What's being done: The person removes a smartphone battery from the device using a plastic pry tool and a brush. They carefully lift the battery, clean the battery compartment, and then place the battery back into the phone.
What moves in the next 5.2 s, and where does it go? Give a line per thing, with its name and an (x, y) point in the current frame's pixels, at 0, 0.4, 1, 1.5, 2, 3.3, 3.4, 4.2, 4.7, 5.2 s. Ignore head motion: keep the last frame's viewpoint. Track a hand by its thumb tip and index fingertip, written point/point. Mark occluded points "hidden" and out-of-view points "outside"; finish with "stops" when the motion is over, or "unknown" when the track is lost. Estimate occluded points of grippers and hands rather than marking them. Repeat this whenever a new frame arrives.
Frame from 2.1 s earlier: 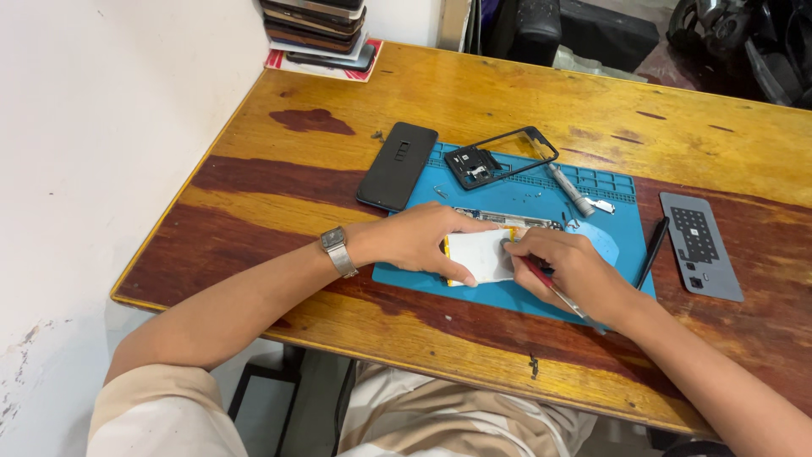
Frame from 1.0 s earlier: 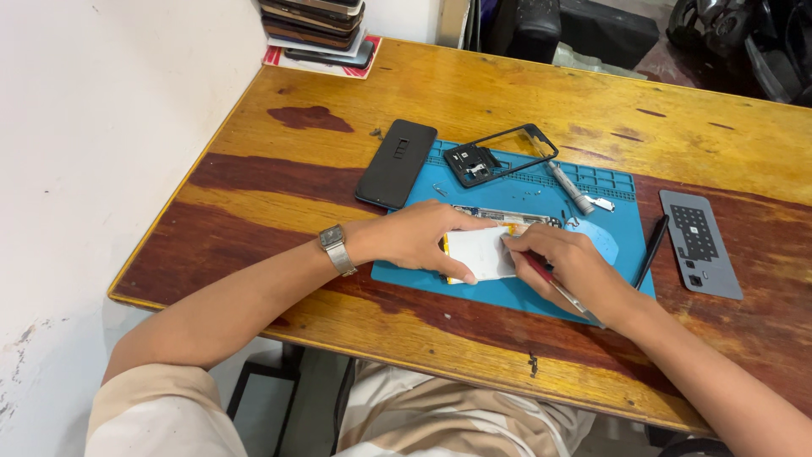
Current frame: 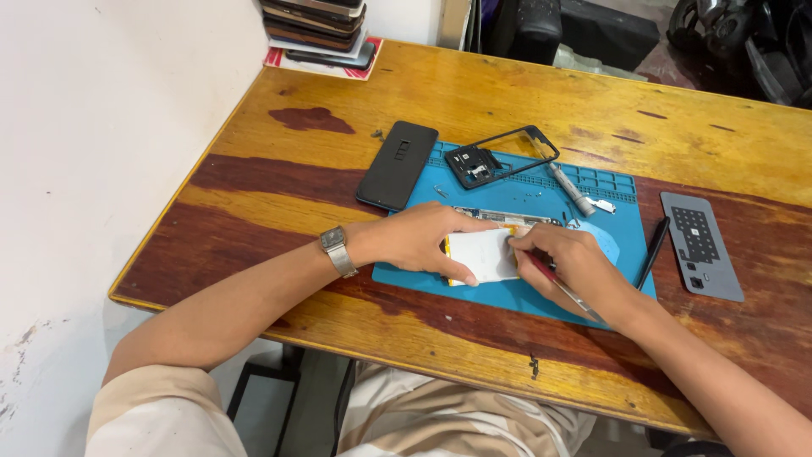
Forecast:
white phone battery with yellow edges: (481, 255) (482, 254) (483, 254) (481, 253) (480, 255) (480, 251) (480, 249) (467, 256) (462, 254) (470, 257)
red-handled metal pry tool: (558, 283) (564, 281) (557, 279) (559, 282) (570, 281) (522, 309) (520, 307) (518, 289) (514, 289) (534, 271)
left hand: (473, 285)/(509, 226) (469, 283)/(510, 224) (470, 282)/(506, 225) (468, 283)/(503, 225) (471, 285)/(505, 227) (466, 284)/(505, 225) (467, 282)/(508, 222) (460, 299)/(509, 223) stops
right hand: (520, 260)/(513, 245) (522, 263)/(518, 248) (517, 258)/(511, 242) (516, 264)/(510, 249) (520, 266)/(514, 251) (484, 283)/(473, 267) (480, 284)/(471, 268) (472, 274)/(464, 258) (470, 271)/(461, 257) (485, 266)/(479, 260)

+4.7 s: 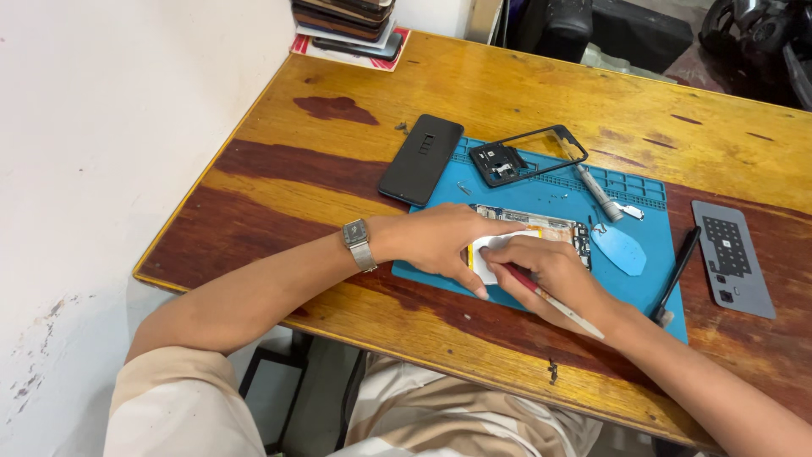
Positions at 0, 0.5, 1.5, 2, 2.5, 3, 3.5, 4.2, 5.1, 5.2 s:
white phone battery with yellow edges: (488, 255) (496, 259) (495, 265) (509, 256) (510, 257) (516, 247) (520, 245) (517, 247) (516, 263) (514, 265)
red-handled metal pry tool: (542, 293) (561, 276) (556, 270) (694, 440) (586, 317) (508, 228) (623, 200) (605, 236) (617, 210) (615, 211)
left hand: (482, 299)/(535, 229) (480, 298)/(525, 230) (481, 303)/(519, 243) (482, 297)/(533, 223) (480, 300)/(532, 225) (493, 288)/(547, 223) (514, 219)/(528, 186) (521, 241)/(528, 220) (534, 256)/(534, 241) (531, 260)/(536, 243)
right hand: (496, 273)/(488, 259) (510, 268)/(505, 263) (507, 268)/(497, 261) (665, 378)/(632, 422) (616, 365)/(575, 389) (539, 284)/(493, 318) (602, 194)/(572, 207) (580, 233)/(571, 220) (592, 216)/(574, 224) (588, 217)/(572, 223)

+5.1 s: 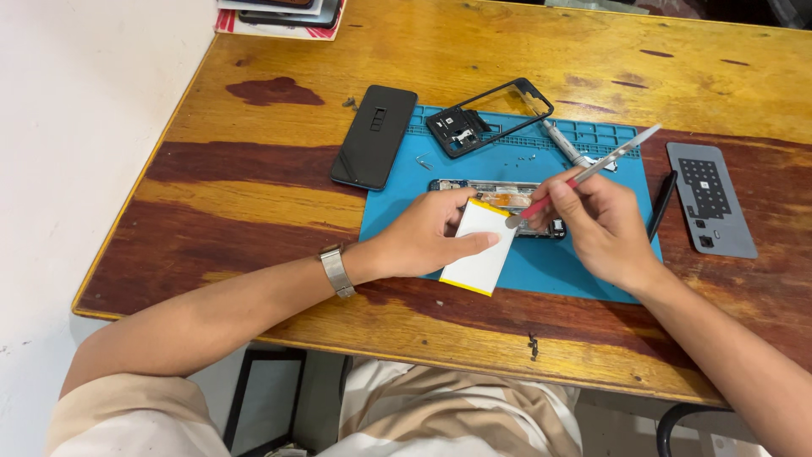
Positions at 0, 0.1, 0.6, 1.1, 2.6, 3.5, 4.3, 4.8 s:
red-handled metal pry tool: (580, 178) (578, 179) (589, 181) (588, 180) (588, 187) (565, 199) (571, 193) (587, 183)
right hand: (555, 187)/(538, 197) (550, 190)/(536, 196) (555, 192)/(552, 203) (551, 191)/(548, 200) (550, 203)/(544, 201) (537, 205)/(531, 203) (543, 203)/(535, 206) (550, 197)/(541, 202)

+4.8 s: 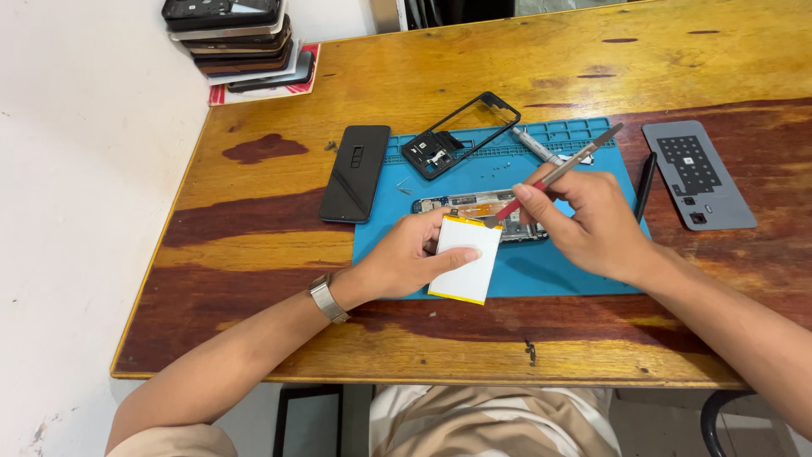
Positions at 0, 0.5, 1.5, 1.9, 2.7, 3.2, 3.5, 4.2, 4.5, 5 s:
red-handled metal pry tool: (552, 176) (533, 192) (567, 175) (579, 179) (556, 192) (554, 192) (568, 171) (562, 171) (544, 191) (561, 219)
left hand: (473, 257)/(474, 237) (473, 254)/(476, 235) (468, 245)/(479, 229) (465, 241)/(475, 226) (471, 246)/(480, 228) (469, 245)/(478, 230) (472, 247)/(483, 225) (454, 208)/(468, 225) (457, 212)/(472, 222) (462, 226)/(468, 226)
right hand: (518, 197)/(513, 203) (509, 212)/(505, 215) (535, 196)/(533, 210) (547, 189)/(541, 202) (530, 211)/(527, 217) (528, 216)/(527, 219) (542, 185)/(533, 192) (542, 196)/(521, 134) (534, 231)/(512, 180) (541, 206)/(526, 205)

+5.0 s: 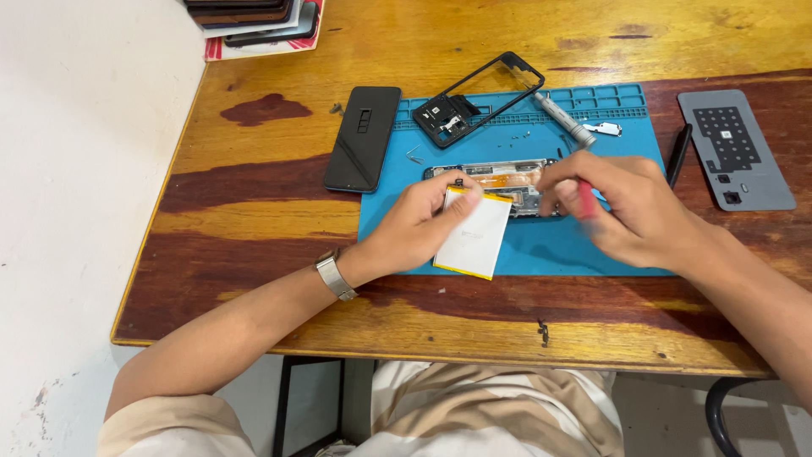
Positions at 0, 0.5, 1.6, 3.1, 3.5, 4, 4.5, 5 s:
red-handled metal pry tool: (585, 199) (600, 159) (590, 179) (591, 213) (558, 268) (542, 278) (536, 275) (535, 272)
left hand: (476, 205)/(482, 204) (489, 223)/(490, 203) (486, 225)/(499, 205) (478, 216)/(496, 195) (477, 208)/(485, 186) (475, 212)/(483, 187) (475, 208)/(480, 189) (473, 206)/(476, 195)
right hand: (564, 185)/(547, 183) (562, 173)/(547, 183) (545, 197)/(528, 194) (542, 214)/(525, 207) (515, 244)/(530, 235) (507, 240)/(531, 247) (503, 237)/(524, 242) (502, 236)/(520, 236)

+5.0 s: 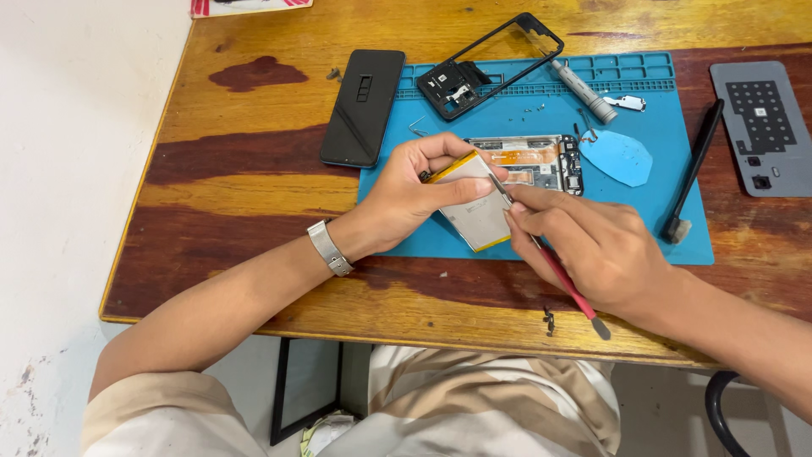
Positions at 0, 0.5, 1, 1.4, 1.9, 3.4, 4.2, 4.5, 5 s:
white phone battery with yellow edges: (472, 202) (474, 203) (472, 204) (474, 205) (472, 204) (491, 213) (503, 201) stops
red-handled metal pry tool: (548, 258) (552, 262) (546, 258) (551, 267) (548, 259) (587, 237) (596, 245) stops
left hand: (483, 185)/(487, 173) (485, 187)/(486, 175) (486, 190)/(487, 175) (487, 191)/(488, 177) (487, 191)/(488, 173) (434, 122)/(489, 130) (457, 164)/(482, 151) (460, 165)/(483, 147) (463, 163)/(464, 146)
right hand: (513, 218)/(533, 219) (513, 216)/(536, 222) (508, 212)/(530, 220) (510, 218)/(533, 223) (514, 209)/(534, 220) (520, 199)/(535, 198) (534, 196)/(550, 199) stops

